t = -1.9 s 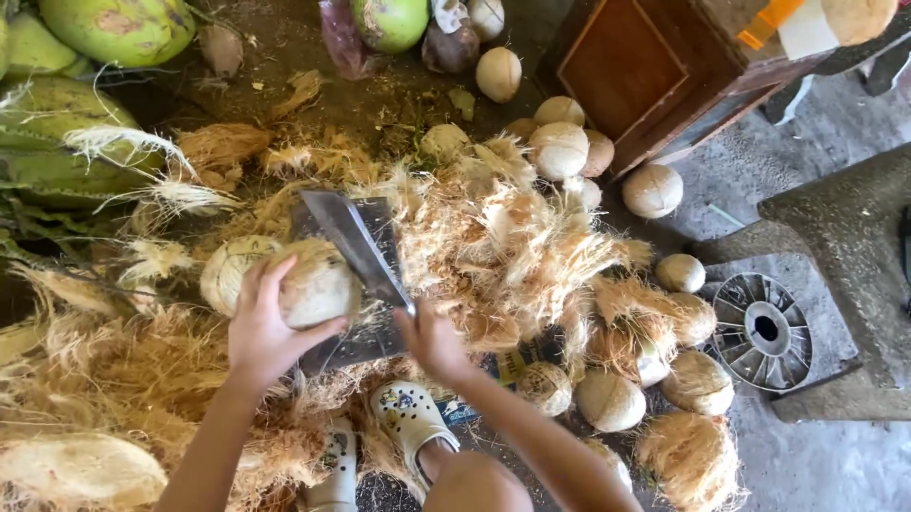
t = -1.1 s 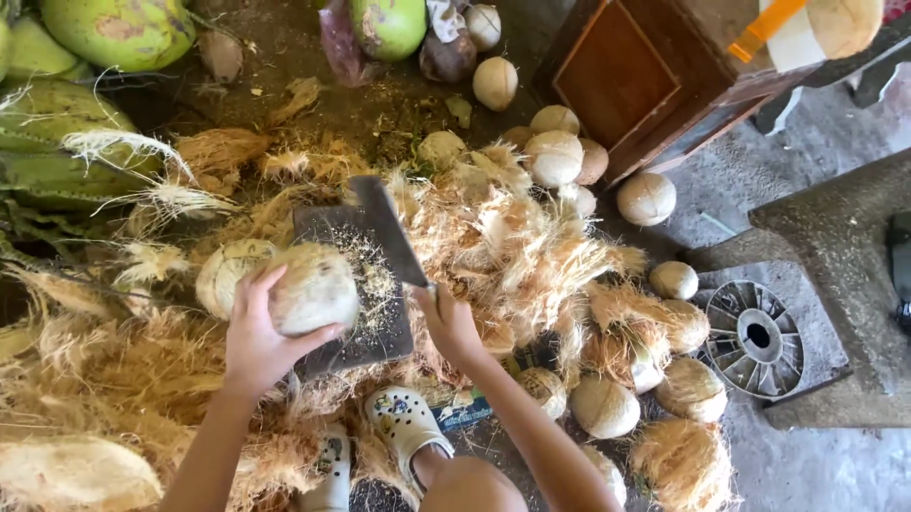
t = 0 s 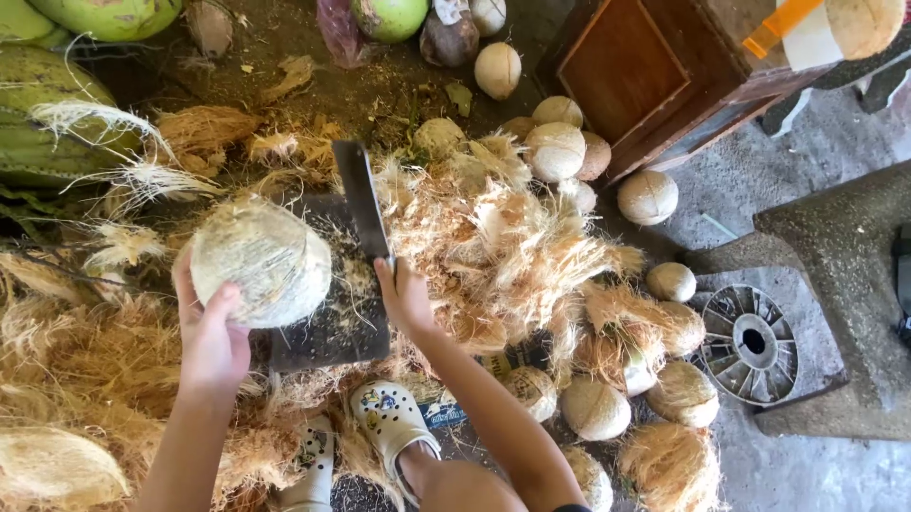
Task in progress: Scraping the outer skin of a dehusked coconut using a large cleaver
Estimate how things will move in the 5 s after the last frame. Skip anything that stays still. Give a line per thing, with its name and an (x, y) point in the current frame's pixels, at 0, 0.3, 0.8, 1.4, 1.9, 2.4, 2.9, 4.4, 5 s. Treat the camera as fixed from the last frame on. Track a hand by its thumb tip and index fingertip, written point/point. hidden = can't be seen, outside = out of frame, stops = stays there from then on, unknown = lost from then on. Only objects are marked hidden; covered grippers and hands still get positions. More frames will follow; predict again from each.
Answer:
large steel cleaver: (364, 208) (361, 198) (334, 256) (364, 253) (370, 234) (390, 230) (373, 246) (407, 221) (391, 225)
large pale dehusked coconut: (260, 263) (247, 275) (282, 290) (293, 286) (298, 288) (310, 285) stops
left hand: (238, 288)/(198, 248) (254, 301)/(190, 246) (306, 319)/(246, 258) (323, 330)/(261, 262) (326, 333)/(257, 260) (319, 325)/(308, 260) (323, 328)/(304, 243) (320, 320)/(272, 245) (320, 315)/(271, 254)
right hand: (377, 262)/(384, 282) (369, 249)/(379, 268) (366, 321)/(375, 327) (373, 319)/(374, 323) (401, 295)/(411, 309) (421, 306)/(416, 323) (386, 314)/(397, 319) (416, 298)/(409, 313) (417, 289)/(409, 312)

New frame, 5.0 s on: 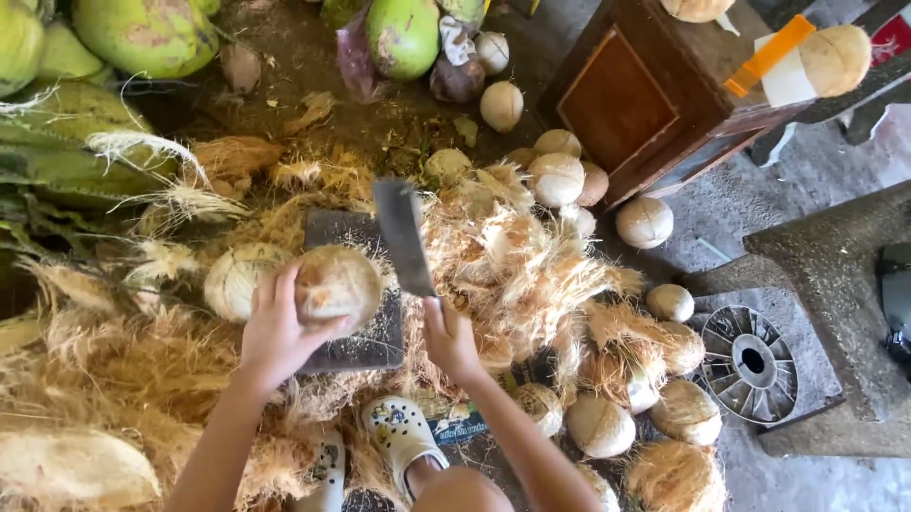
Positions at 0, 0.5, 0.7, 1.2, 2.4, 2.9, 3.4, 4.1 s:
large steel cleaver: (406, 243) (390, 275) (421, 253) (391, 269) (430, 266) (396, 237) (388, 261) (451, 304)
left hand: (344, 323)/(302, 266) (347, 324)/(302, 267) (350, 326)/(304, 268) (349, 325)/(296, 268) (348, 290)/(281, 253) (355, 303)/(293, 269) (338, 298)/(283, 261) (335, 304)/(280, 267)
right hand: (430, 303)/(422, 325) (399, 328)/(407, 343) (417, 324)/(415, 343) (407, 323)/(406, 351) (450, 334)/(440, 360) (421, 300)/(422, 317) (403, 319)/(410, 326) (455, 350)/(460, 362)

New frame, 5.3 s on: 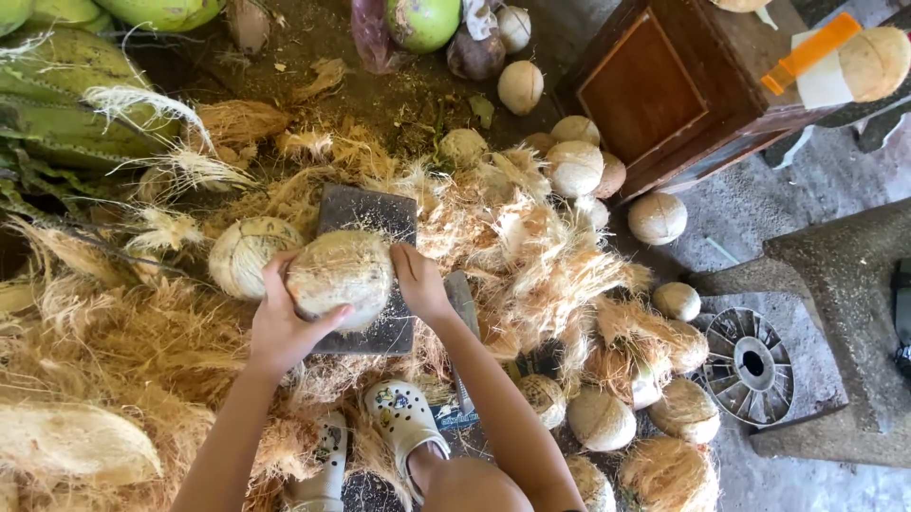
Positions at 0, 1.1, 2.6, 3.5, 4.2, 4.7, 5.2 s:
large steel cleaver: (463, 306) (463, 306) (453, 317) (427, 195) (423, 209) (397, 247) (401, 230)
large pale dehusked coconut: (340, 280) (437, 293) (650, 473) stops
pale dehusked coconut: (251, 256) (268, 254) (396, 260) (377, 252) (340, 269) stops
left hand: (358, 310)/(299, 254) (298, 286)/(237, 230) (411, 298)/(402, 228) (388, 266)/(344, 217) (352, 301)/(304, 234) (354, 303)/(304, 235) (355, 321)/(302, 238)
right hand: (391, 251)/(388, 263) (450, 287)/(476, 268) (464, 380)/(473, 371) (421, 237)/(418, 241) (419, 261)/(411, 267) (419, 305)/(416, 321) (437, 305)/(426, 315)

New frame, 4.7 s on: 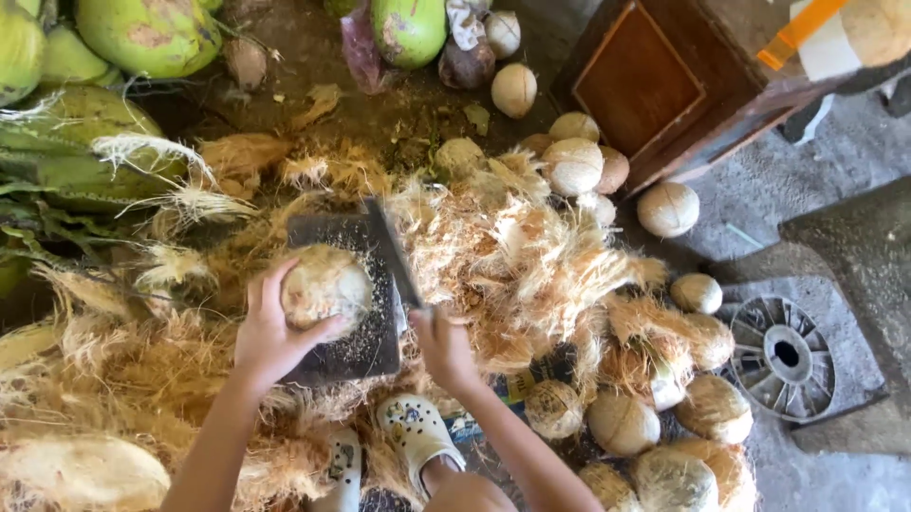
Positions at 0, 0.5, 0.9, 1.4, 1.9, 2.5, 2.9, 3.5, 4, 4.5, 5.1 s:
large steel cleaver: (394, 257) (393, 241) (404, 232) (424, 230) (382, 257) (419, 250) (398, 230) (364, 251) (372, 222) (366, 259) (405, 244)
left hand: (344, 316)/(294, 253) (346, 333)/(290, 256) (355, 334)/(306, 253) (357, 342)/(312, 254) (353, 334)/(307, 254) (332, 354)/(314, 260) (328, 294)/(305, 261) (325, 288)/(304, 260) (325, 290)/(302, 263) stops
right hand: (416, 314)/(416, 330) (429, 314)/(421, 324) (434, 303)/(433, 321) (436, 316)/(428, 332) (411, 314)/(423, 330) (444, 330)/(451, 346) (435, 312)/(435, 329) (398, 308)/(410, 319) (408, 294)/(418, 308) (396, 317)/(406, 330) (414, 311)/(420, 322)

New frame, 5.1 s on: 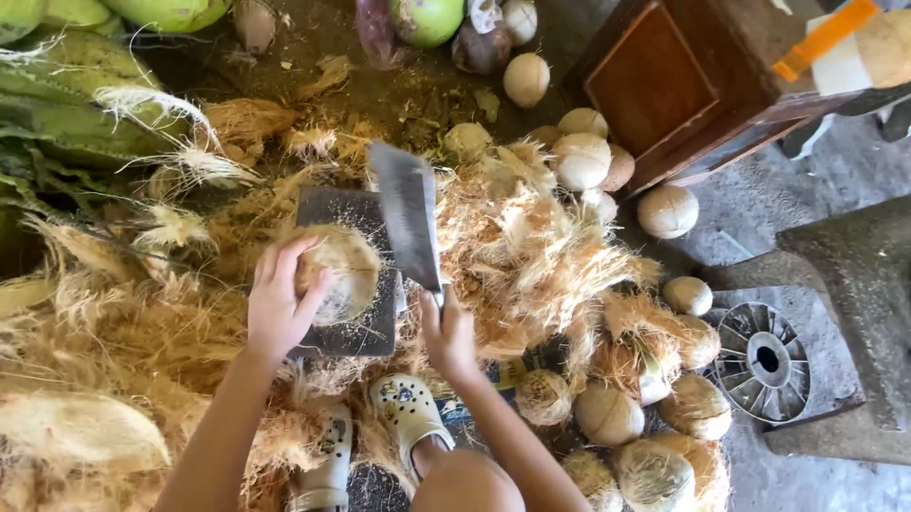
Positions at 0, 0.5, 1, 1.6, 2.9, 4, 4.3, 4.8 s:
large steel cleaver: (410, 225) (387, 255) (427, 207) (396, 230) (386, 219) (396, 220) (395, 206) (360, 240)
pale dehusked coconut: (335, 273) (331, 273) (328, 269) (335, 271) (324, 256) (331, 258) (330, 260) (317, 260)
left hand: (324, 268)/(312, 236) (321, 264)/(315, 235) (323, 267)/(314, 236) (351, 292)/(311, 232) (355, 293)/(296, 216) (360, 295)/(302, 218) (358, 294)/(299, 218) (344, 303)/(291, 222)
right hand: (416, 293)/(419, 304) (403, 306)/(410, 317) (431, 289)/(420, 290) (416, 296)/(409, 313) (408, 294)/(414, 307) (409, 291)/(410, 303) (411, 284)/(414, 293) (383, 300)/(397, 314)

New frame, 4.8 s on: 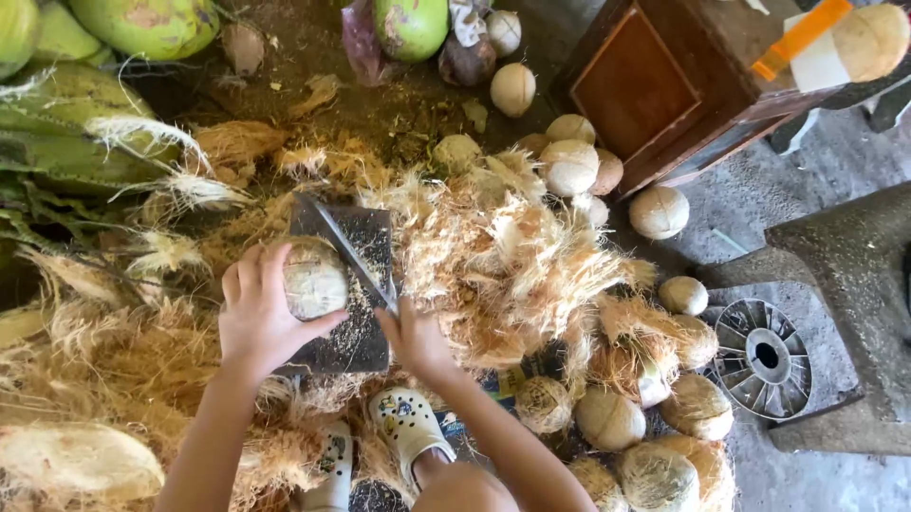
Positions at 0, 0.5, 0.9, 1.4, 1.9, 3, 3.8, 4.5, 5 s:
large steel cleaver: (352, 256) (432, 288) (378, 196) (438, 255) (435, 246) (375, 231) (369, 239) (367, 261) (380, 245)
pale dehusked coconut: (307, 279) (313, 284) (329, 301) (305, 299) (311, 296) (334, 278) (332, 278) (320, 293) (319, 294)
left hand: (336, 320)/(280, 243) (333, 317)/(289, 244) (357, 346)/(309, 269) (331, 321)/(271, 263) (339, 338)/(268, 264) (378, 307)/(303, 243) (371, 309)/(301, 246) (349, 329)/(284, 262) (347, 331)/(283, 268)
right hand: (376, 314)/(392, 327) (441, 361)/(444, 374) (365, 266)/(383, 281) (423, 327)/(430, 333) (442, 339)/(446, 346) (405, 312)/(417, 309) (397, 303)/(409, 305) (396, 315)/(399, 325) (407, 314)/(415, 328)

